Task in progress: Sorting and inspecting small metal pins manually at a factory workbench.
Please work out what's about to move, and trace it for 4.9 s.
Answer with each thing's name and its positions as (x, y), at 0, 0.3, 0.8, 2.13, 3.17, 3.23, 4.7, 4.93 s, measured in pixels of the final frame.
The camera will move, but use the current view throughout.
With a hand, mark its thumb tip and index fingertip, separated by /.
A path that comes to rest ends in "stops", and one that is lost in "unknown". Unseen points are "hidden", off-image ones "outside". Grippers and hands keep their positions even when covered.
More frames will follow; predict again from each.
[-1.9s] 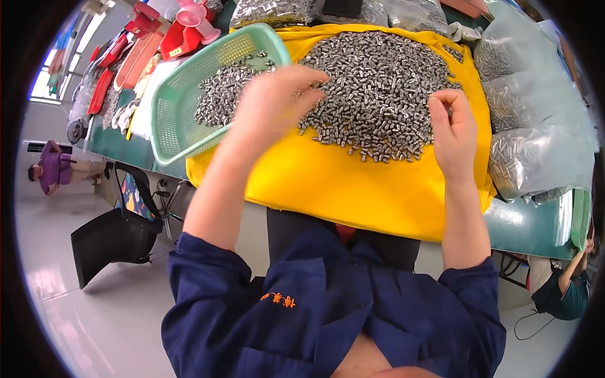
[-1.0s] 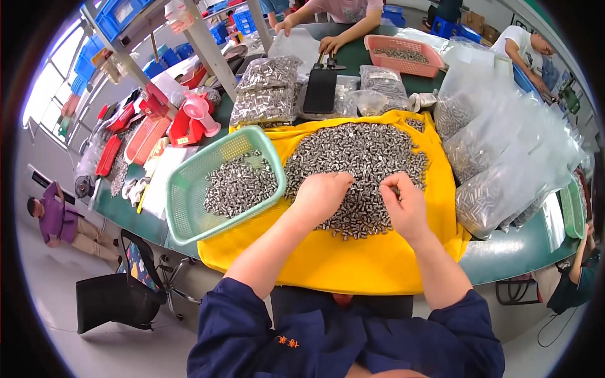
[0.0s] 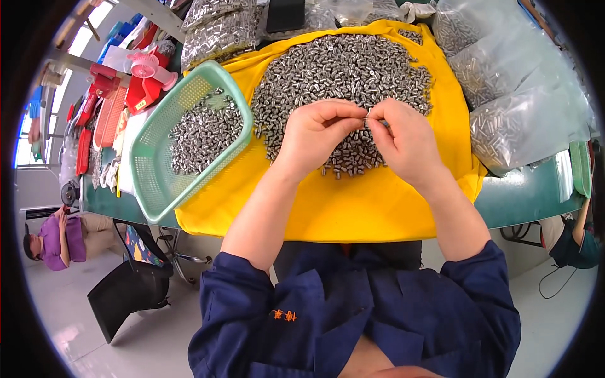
left hand: (353, 122)/(357, 115) (357, 122)/(360, 111) (349, 110)/(354, 104) (349, 120)/(347, 112) (210, 113)/(203, 92) (223, 105)/(217, 83) (356, 110)/(359, 102) (359, 117)/(365, 109)
right hand: (372, 122)/(377, 121) (369, 120)/(376, 120) (377, 113)/(379, 110) (373, 118)/(374, 120) (374, 100)/(376, 101) (375, 97)/(377, 98) (378, 107)/(379, 109) (375, 114)/(376, 114)

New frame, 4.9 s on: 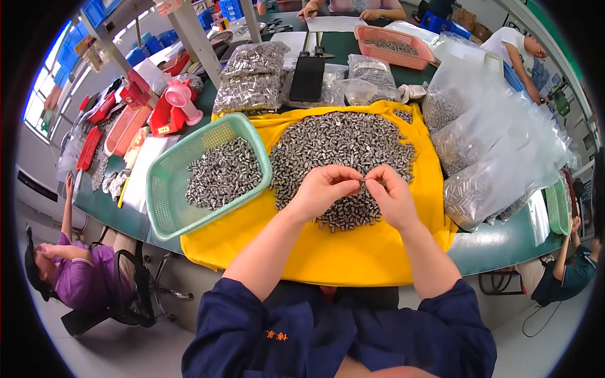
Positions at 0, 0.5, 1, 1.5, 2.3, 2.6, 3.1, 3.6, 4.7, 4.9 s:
small metal pin: (363, 180) (361, 182) (360, 183) (349, 174) (362, 180) hidden hidden hidden hidden hidden
left hand: (355, 183)/(360, 177) (354, 184)/(356, 179) (354, 188)/(356, 181) (343, 169)/(347, 164) (353, 180)/(357, 175) (314, 161)/(317, 154) (314, 187)/(317, 172) (348, 176)/(354, 165) (351, 185)/(358, 174) (351, 185)/(352, 181)
right hand: (367, 182)/(368, 182) (366, 184)/(369, 183) (364, 187)/(368, 186) (366, 182)/(368, 181) (367, 184)/(369, 183) (375, 180)/(376, 179) (376, 175)/(378, 174) (377, 174)/(379, 174) (363, 188)/(365, 185) (362, 189)/(364, 186)

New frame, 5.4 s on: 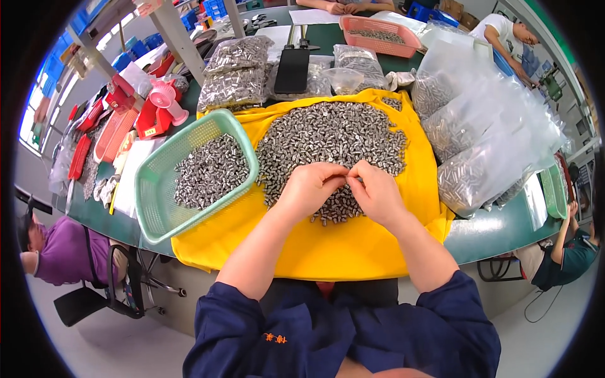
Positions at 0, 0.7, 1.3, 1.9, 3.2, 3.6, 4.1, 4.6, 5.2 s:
left hand: (341, 181)/(344, 173) (334, 172)/(334, 168) (338, 170)/(345, 164) (344, 173)/(348, 168) (317, 179)/(317, 173) (326, 175)/(325, 167) (329, 160)/(336, 164) (340, 171)/(345, 172) (344, 171)/(348, 163)
right hand: (351, 180)/(355, 177) (354, 176)/(357, 174) (357, 174)/(358, 170) (358, 176)/(360, 175) (363, 161)/(364, 164) (359, 165)/(359, 168) (352, 172)/(353, 172) (352, 179)/(356, 177) (354, 173)/(358, 170)

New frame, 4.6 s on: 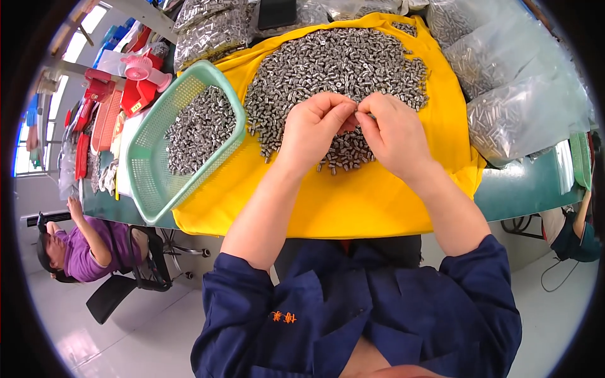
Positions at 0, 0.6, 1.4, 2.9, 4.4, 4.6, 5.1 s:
left hand: (348, 106)/(354, 107) (352, 106)/(357, 96) (343, 111)/(342, 102) (342, 109)/(343, 102) (342, 98)/(345, 97) (337, 95)/(341, 99) (346, 103)/(349, 106)
right hand: (363, 115)/(368, 113) (366, 108)/(370, 104) (367, 108)/(371, 106) (359, 107)/(363, 106) (366, 101)/(368, 101) (359, 111)/(361, 107) (360, 115)/(365, 113)

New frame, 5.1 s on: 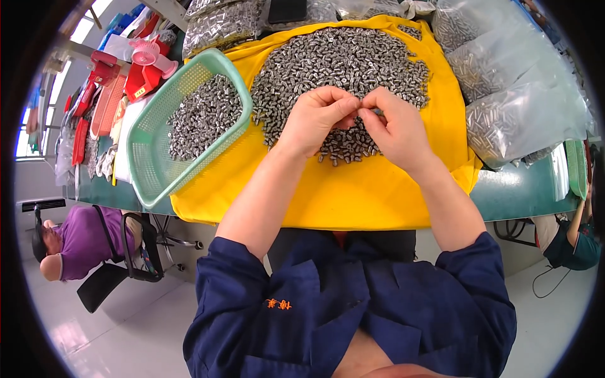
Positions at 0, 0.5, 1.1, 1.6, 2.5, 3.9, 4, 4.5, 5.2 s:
left hand: (351, 99)/(354, 102) (353, 102)/(358, 96) (343, 113)/(346, 104) (345, 98)/(350, 91) (351, 107)/(353, 98) (354, 104)/(358, 97) (354, 104)/(358, 96) (354, 110)/(356, 102) (344, 100)/(349, 91)
right hand: (365, 111)/(369, 108) (369, 104)/(374, 103) (359, 114)/(365, 111) (370, 102)/(371, 99) stops

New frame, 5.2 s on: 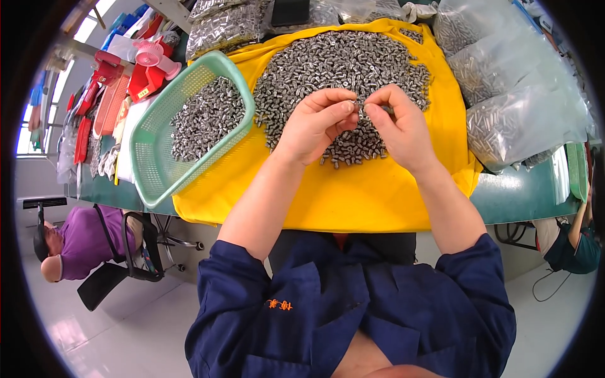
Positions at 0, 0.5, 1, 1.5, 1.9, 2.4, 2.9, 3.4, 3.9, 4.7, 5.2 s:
small metal pin: (358, 104) (363, 112) (361, 111) (360, 109) (360, 113) (358, 118) hidden hidden hidden hidden hidden
left hand: (346, 104)/(351, 96) (351, 113)/(357, 105) (336, 94)/(343, 86) (354, 110)/(358, 97) (352, 115)/(355, 105) (350, 117)/(350, 108) (207, 105)/(204, 90) (350, 123)/(352, 110) (349, 117)/(350, 114) (353, 103)/(356, 95) (357, 115)/(357, 106)
right hand: (370, 108)/(371, 106) (372, 116)/(375, 115) (373, 109)/(376, 106) (372, 109)/(373, 109) (370, 114)/(372, 114) (363, 114)/(366, 118) (371, 101)/(374, 103) (379, 97)/(381, 99) (378, 97)/(380, 99) (381, 104)/(381, 103) (373, 115)/(378, 113)

